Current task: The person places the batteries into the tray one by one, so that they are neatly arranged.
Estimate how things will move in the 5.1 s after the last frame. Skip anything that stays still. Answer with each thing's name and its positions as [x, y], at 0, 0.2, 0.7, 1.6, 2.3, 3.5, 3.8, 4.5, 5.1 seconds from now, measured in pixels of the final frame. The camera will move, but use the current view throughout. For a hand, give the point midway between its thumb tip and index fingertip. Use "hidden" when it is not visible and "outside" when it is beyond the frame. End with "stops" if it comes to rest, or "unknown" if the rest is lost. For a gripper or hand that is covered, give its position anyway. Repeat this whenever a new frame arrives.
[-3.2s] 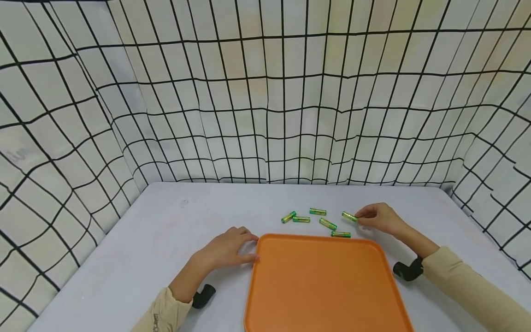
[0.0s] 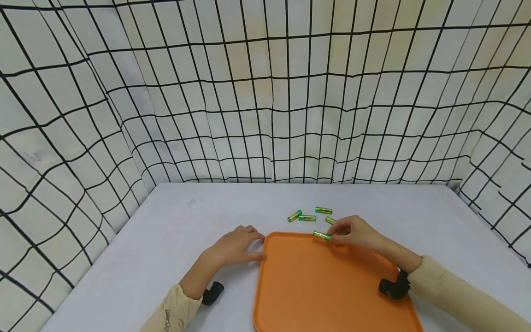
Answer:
green and gold battery: [322, 235] [319, 237] [307, 243] [291, 251] [280, 254] [273, 257] [272, 259] [269, 261] [267, 261]
right hand: [318, 237] [314, 239] [303, 244] [288, 251] [278, 255] [268, 261] stops

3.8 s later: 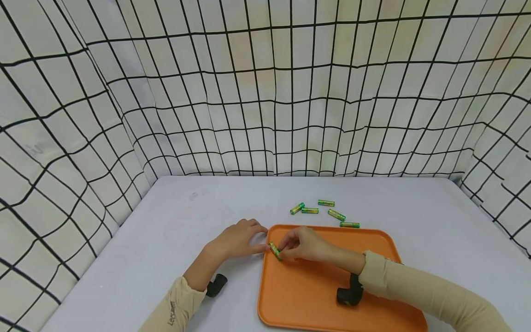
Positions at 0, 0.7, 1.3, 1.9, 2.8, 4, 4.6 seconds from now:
right hand: [270, 253] [267, 254] [269, 254] [277, 248] [299, 229] [323, 209] [334, 213]

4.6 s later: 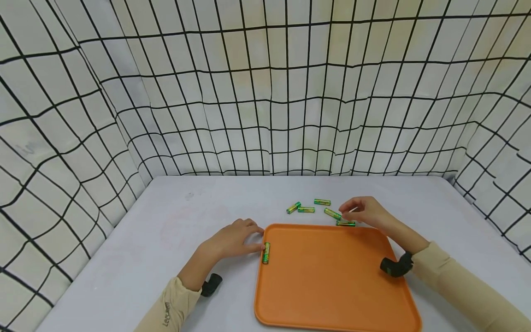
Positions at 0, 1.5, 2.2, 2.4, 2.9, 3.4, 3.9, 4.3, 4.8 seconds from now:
right hand: [330, 212] [334, 221] [333, 222] [333, 222] [334, 220] [334, 219] [332, 218] [329, 219] [325, 223]

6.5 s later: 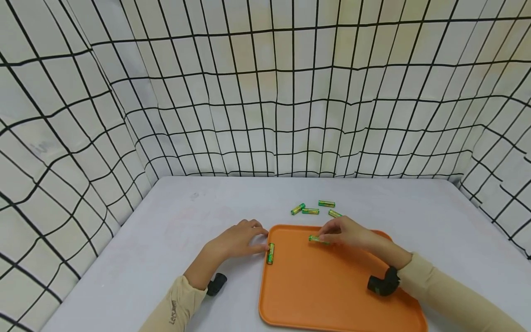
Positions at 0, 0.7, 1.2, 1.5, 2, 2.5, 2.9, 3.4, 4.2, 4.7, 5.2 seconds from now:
green and gold battery: [318, 240] [307, 244] [298, 247] [294, 246] [290, 248] [287, 248] [285, 248] [286, 248] [284, 250] [283, 252] [281, 255]
right hand: [308, 237] [298, 242] [289, 245] [285, 244] [280, 245] [276, 246] [275, 246] [275, 247] stops

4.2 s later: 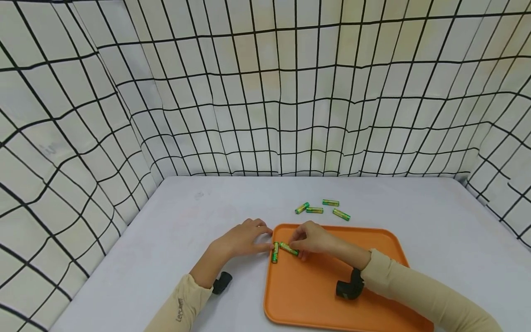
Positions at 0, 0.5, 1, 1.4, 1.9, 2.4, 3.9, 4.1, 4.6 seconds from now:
right hand: [279, 246] [279, 249] [277, 249] [276, 248] [275, 245] [275, 244] [288, 233] [292, 229] [302, 220]

